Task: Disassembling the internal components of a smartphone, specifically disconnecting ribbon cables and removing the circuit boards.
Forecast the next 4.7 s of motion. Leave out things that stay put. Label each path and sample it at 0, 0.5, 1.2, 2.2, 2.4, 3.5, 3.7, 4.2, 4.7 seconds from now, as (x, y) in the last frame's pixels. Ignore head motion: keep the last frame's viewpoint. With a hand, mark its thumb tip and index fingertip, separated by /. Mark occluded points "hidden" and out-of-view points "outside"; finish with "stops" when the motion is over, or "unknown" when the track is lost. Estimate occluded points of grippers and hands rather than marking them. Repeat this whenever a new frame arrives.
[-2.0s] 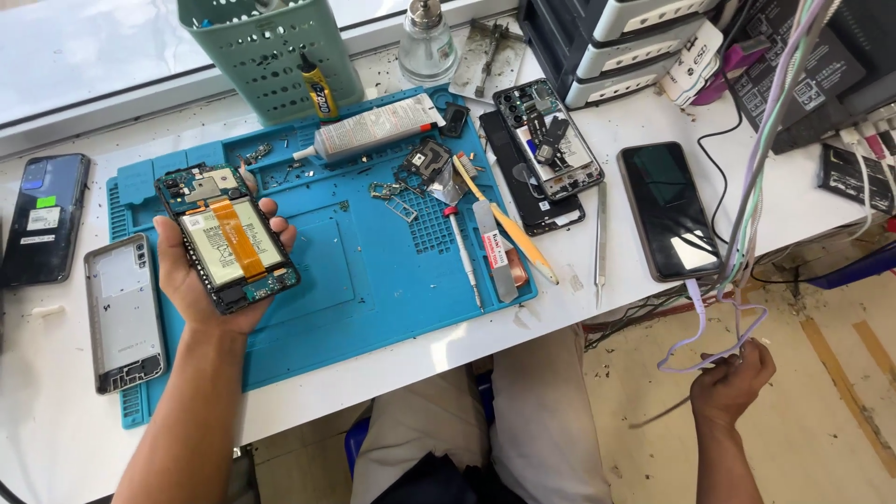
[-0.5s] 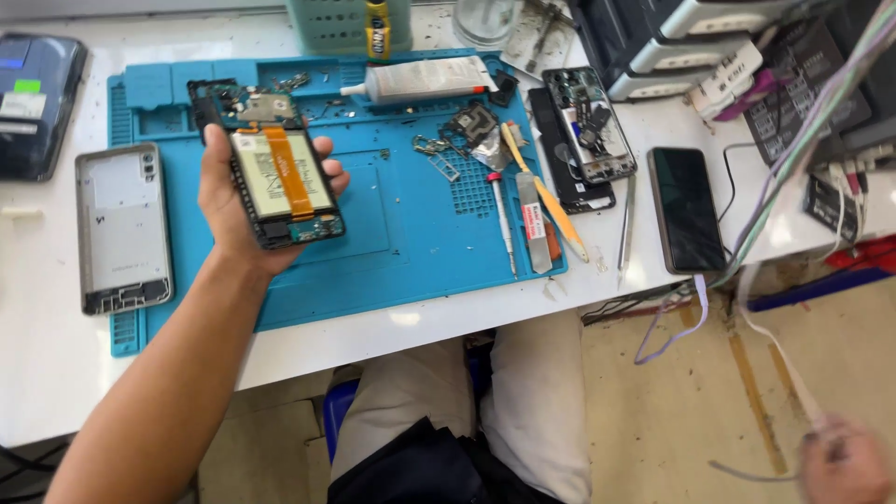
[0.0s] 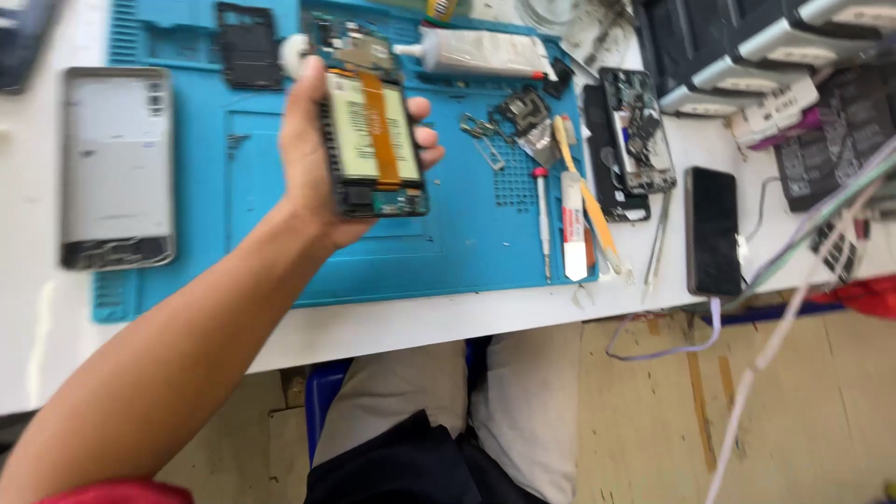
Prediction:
opened smartphone with exposed battery: (367, 119) (362, 132) (360, 134) (370, 146) (371, 142) (376, 128) (374, 132) (373, 129) (363, 128)
pale pink charging cable: hidden hidden (611, 357) (456, 331) (454, 332) (452, 334) (452, 333) (456, 333) (554, 332)
orange ribbon cable: (379, 130) (373, 138) (369, 144) (386, 151) (387, 148) (395, 146) (394, 147) (393, 146) (379, 138)
left hand: (312, 62)/(410, 80) (302, 81)/(397, 83) (299, 76)/(408, 94) (362, 111)/(420, 104) (367, 112)/(423, 102) (391, 131)/(432, 108) (387, 131)/(431, 110) (389, 140)/(431, 114) (368, 120)/(422, 110)

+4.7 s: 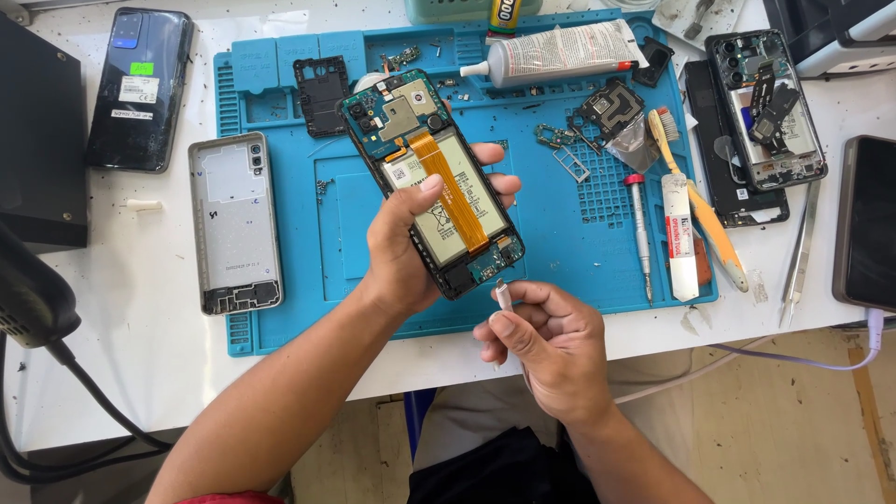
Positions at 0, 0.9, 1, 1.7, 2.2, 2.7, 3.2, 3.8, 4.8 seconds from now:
opened smartphone with exposed battery: (433, 185) (433, 184) (435, 184) (449, 193) stops
pale pink charging cable: (658, 385) (651, 391) (650, 391) (657, 391) (667, 395) (689, 397) (693, 398) stops
orange ribbon cable: (449, 192) (454, 201) (458, 203) (470, 211) (473, 204) stops
left hand: (436, 181)/(492, 153) (451, 191)/(486, 161) (453, 191)/(495, 168) (465, 207)/(514, 189) (467, 201)/(502, 164) (455, 191)/(491, 157) (459, 195)/(489, 149) (459, 193)/(490, 153) (453, 189)/(482, 128)

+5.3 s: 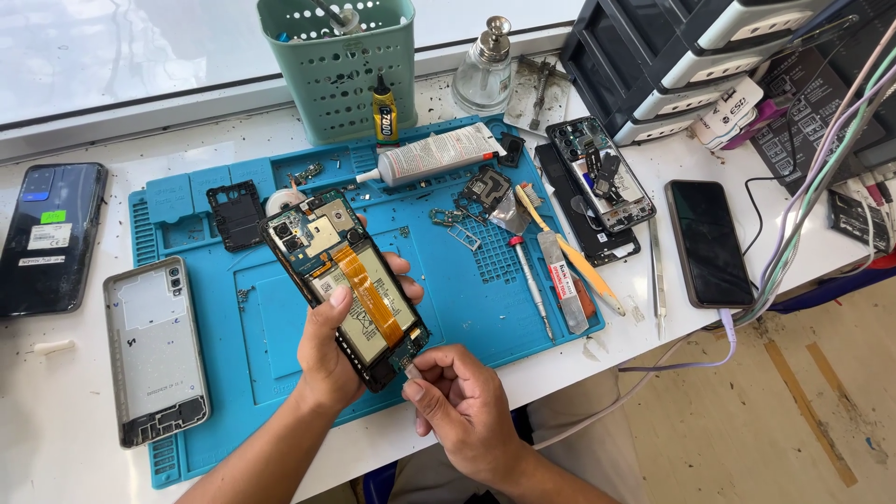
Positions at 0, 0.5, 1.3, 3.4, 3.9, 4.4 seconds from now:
pale pink charging cable: (585, 421) (561, 420) (565, 424) hidden hidden hidden
left hand: (343, 291)/(368, 234) (339, 296)/(370, 239) (328, 302)/(361, 245) (317, 280)/(385, 263) (324, 274)/(370, 263) (343, 283)/(384, 268)

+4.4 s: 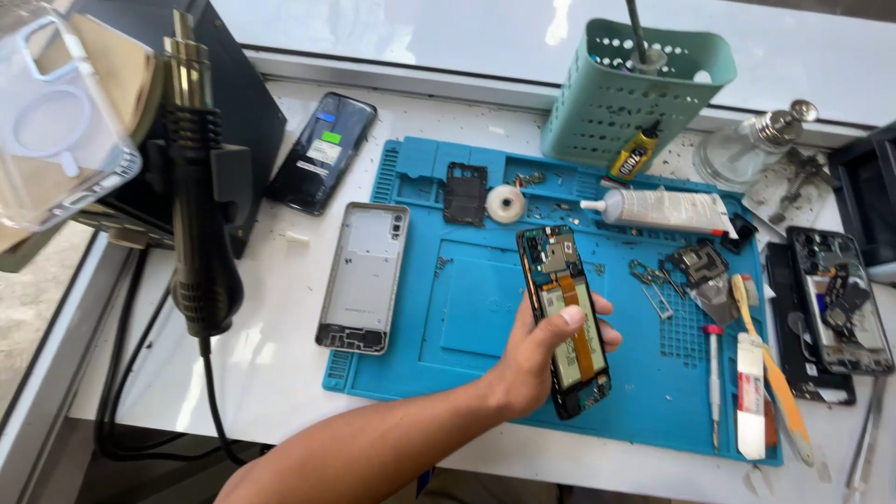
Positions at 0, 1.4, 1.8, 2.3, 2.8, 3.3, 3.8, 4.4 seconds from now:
opened smartphone with exposed battery: (564, 321) (593, 316) (597, 317) (596, 313) (595, 312) (599, 315) (603, 321) (611, 326)
orange ribbon cable: (577, 329) (599, 330) (603, 330) (603, 325) (602, 325) (606, 327) (609, 331) (612, 338)
left hand: (577, 306)/(603, 304) (569, 284)/(627, 300) (574, 281)/(630, 301) (573, 281)/(632, 300) (571, 278)/(631, 290) (579, 287)/(631, 294) (586, 292)/(632, 302) (605, 302)/(636, 298)

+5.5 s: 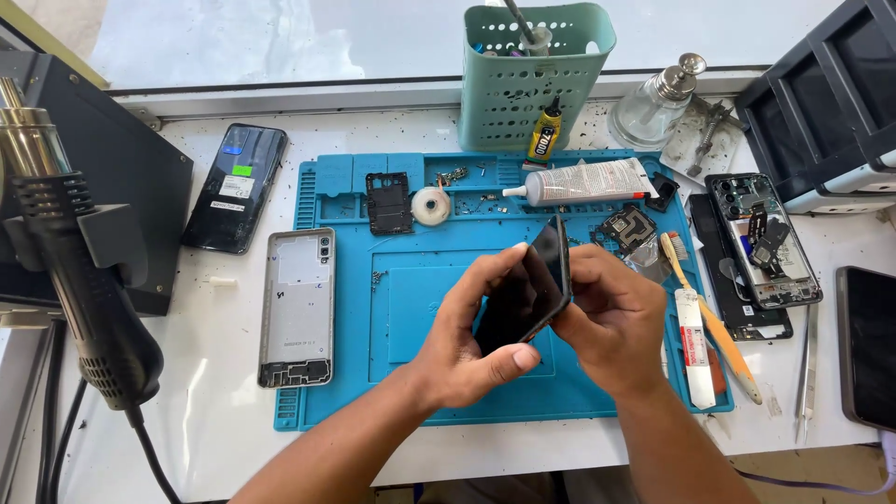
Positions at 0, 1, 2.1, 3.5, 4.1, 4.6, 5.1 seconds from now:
opened smartphone with exposed battery: (526, 287) (542, 302) (557, 305) (531, 310) (521, 305) (514, 301) (512, 299)
left hand: (533, 354)/(520, 242) (555, 367)/(537, 251) (566, 363)/(546, 251) (517, 329)/(541, 264) (502, 296)/(565, 283) (489, 283)/(557, 272) (481, 277)/(555, 273)
right hand: (531, 293)/(545, 284) (563, 298)/(561, 315) (565, 294)/(568, 314) (567, 304)/(554, 307) (576, 312)/(561, 312) (575, 320)/(560, 320) (574, 324)/(563, 323)

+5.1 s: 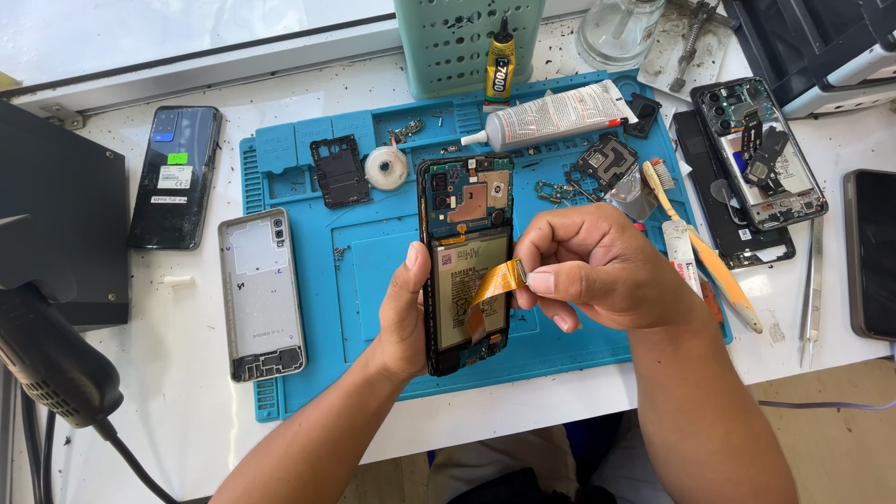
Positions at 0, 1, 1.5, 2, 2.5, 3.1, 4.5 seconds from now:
orange ribbon cable: (491, 286) (494, 301) (499, 318) (499, 320) (497, 296) (492, 294) (484, 266)
left hand: (425, 245)/(513, 228) (406, 237)/(495, 228) (419, 256)/(503, 246) (420, 258)/(499, 245) (427, 257)/(497, 250) (428, 255)/(498, 248) (499, 277)/(510, 268)
right hand: (534, 283)/(524, 283) (545, 297)/(545, 304) (543, 312)/(547, 322) (547, 315)/(549, 323) (546, 289)/(538, 293) (542, 287)/(534, 292) (513, 254)/(512, 266)

